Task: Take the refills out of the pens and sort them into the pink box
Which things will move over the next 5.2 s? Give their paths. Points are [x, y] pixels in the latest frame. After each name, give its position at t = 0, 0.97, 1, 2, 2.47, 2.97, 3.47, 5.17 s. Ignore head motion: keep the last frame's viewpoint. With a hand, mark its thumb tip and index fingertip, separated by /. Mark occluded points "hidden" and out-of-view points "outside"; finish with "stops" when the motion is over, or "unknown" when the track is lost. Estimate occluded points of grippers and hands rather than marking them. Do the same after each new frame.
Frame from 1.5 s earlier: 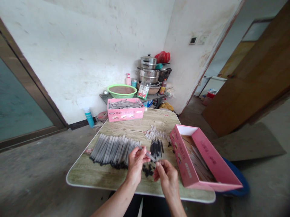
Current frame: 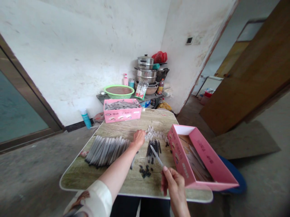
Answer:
translucent gray pen: [157, 157] [150, 156] [150, 156] [148, 160] [143, 158] [133, 155] hidden hidden
small clear pen end cap: [146, 133] [141, 144] [141, 144] [143, 145] [139, 145] hidden hidden hidden
left hand: [148, 135]/[146, 133] [139, 145]/[143, 147] [139, 145]/[143, 147] [144, 144]/[146, 143] [139, 142]/[141, 138] [136, 144]/[140, 142] [149, 137]/[147, 136] [147, 147]/[147, 148]
right hand: [164, 167]/[164, 178] [161, 170]/[162, 183] [161, 170]/[162, 183] [156, 172]/[153, 184] [147, 167]/[143, 178] [132, 160]/[131, 166] [155, 165]/[154, 172] [193, 155]/[196, 160]

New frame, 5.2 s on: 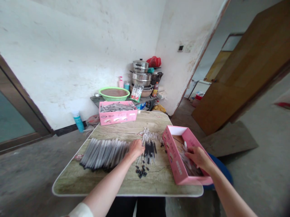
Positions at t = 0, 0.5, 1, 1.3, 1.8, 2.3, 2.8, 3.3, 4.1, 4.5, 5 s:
translucent pen barrel: [186, 149] [154, 171] [146, 173] [151, 169] [167, 142] [151, 166] [141, 160] [140, 157] [142, 156] stops
thin black ink refill: [142, 147] [140, 143] [137, 144] [137, 146] [148, 171] [146, 163] hidden hidden hidden hidden hidden
left hand: [143, 147]/[143, 149] [142, 140]/[141, 142] [139, 142]/[138, 143] [139, 143]/[138, 145] [151, 169]/[150, 170] [148, 156]/[146, 160] [139, 150]/[138, 153] [136, 148]/[135, 150] stops
right hand: [186, 153]/[188, 157] [154, 174]/[159, 182] [146, 175]/[152, 183] [149, 165]/[152, 172] [167, 140]/[166, 144] [151, 154]/[150, 160] [156, 158]/[153, 166] [148, 168]/[148, 172] [151, 163]/[152, 162] [151, 163]/[152, 161] [153, 161]/[152, 163]

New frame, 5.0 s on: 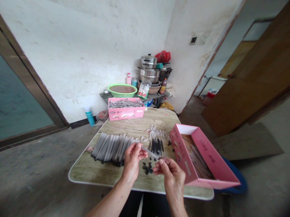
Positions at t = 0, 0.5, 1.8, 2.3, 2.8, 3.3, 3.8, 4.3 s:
translucent pen barrel: [150, 153] [152, 160] [142, 154] [143, 154] [156, 147] [162, 150] [152, 154] [150, 155]
small black pen tip: [159, 159] [163, 167] [151, 160] [151, 161] hidden hidden hidden hidden
small clear pen end cap: hidden hidden hidden hidden hidden [148, 135] [141, 139] [141, 141]
left hand: [142, 144]/[142, 146] [142, 151]/[143, 152] [136, 146]/[136, 148] [137, 145]/[137, 149] [148, 139]/[148, 137] [149, 138]/[149, 139] [141, 141]/[141, 141] [141, 140]/[141, 141]
right hand: [161, 160]/[160, 161] [165, 168]/[162, 170] [152, 159]/[150, 170] [152, 159]/[149, 169] [164, 157]/[157, 165] [170, 160]/[163, 167] [161, 164]/[160, 178] [159, 166]/[157, 178]

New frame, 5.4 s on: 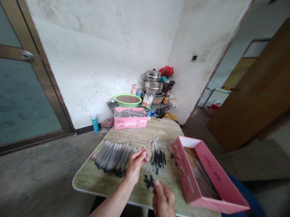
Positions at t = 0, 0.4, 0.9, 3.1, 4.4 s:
translucent pen barrel: [150, 168] [148, 169] [138, 160] hidden hidden
translucent pen barrel: hidden hidden hidden [195, 166] [157, 180]
left hand: [146, 153]/[148, 151] [147, 152]/[149, 150] [142, 151]/[142, 151] [154, 157]/[154, 156] [155, 158]/[157, 158]
right hand: [156, 180]/[155, 194] [152, 181]/[146, 194] [158, 186]/[155, 197] [195, 166]/[197, 169] [157, 178]/[153, 176]

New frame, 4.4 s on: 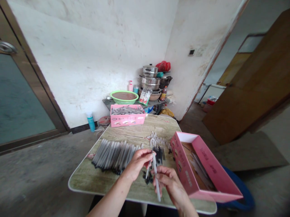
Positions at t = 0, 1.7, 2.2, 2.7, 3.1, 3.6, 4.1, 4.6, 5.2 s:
translucent pen barrel: hidden hidden hidden [191, 162] [189, 152] [169, 153] [168, 156] [160, 175] [144, 162]
thin black ink refill: [149, 163] hidden [144, 134] [156, 166] [156, 171] [155, 184] [155, 186] hidden hidden
left hand: [153, 155]/[156, 154] [117, 106]/[116, 108] [148, 132]/[147, 131] [159, 156]/[159, 155] [161, 166]/[162, 165] [161, 178]/[163, 182] [163, 179]/[159, 175] [157, 163]/[155, 168] [144, 154]/[146, 156]

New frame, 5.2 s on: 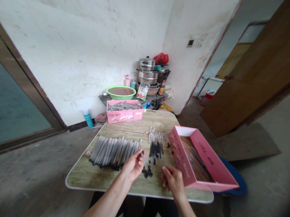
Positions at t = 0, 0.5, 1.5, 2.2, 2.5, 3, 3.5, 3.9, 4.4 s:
translucent pen barrel: [142, 157] [143, 156] [145, 159] [147, 157] [147, 158] [148, 157] [149, 158] [149, 158] [151, 161]
small black pen tip: hidden hidden [155, 160] [157, 165] [156, 164] [157, 164] [158, 163] [159, 163] [160, 167]
right hand: [161, 165]/[161, 174] [157, 163]/[154, 162] [158, 163]/[156, 161] [157, 167]/[157, 166] [154, 165]/[156, 166] [158, 162]/[157, 171] [160, 162]/[157, 171] [162, 161]/[158, 172] [161, 162]/[159, 180]

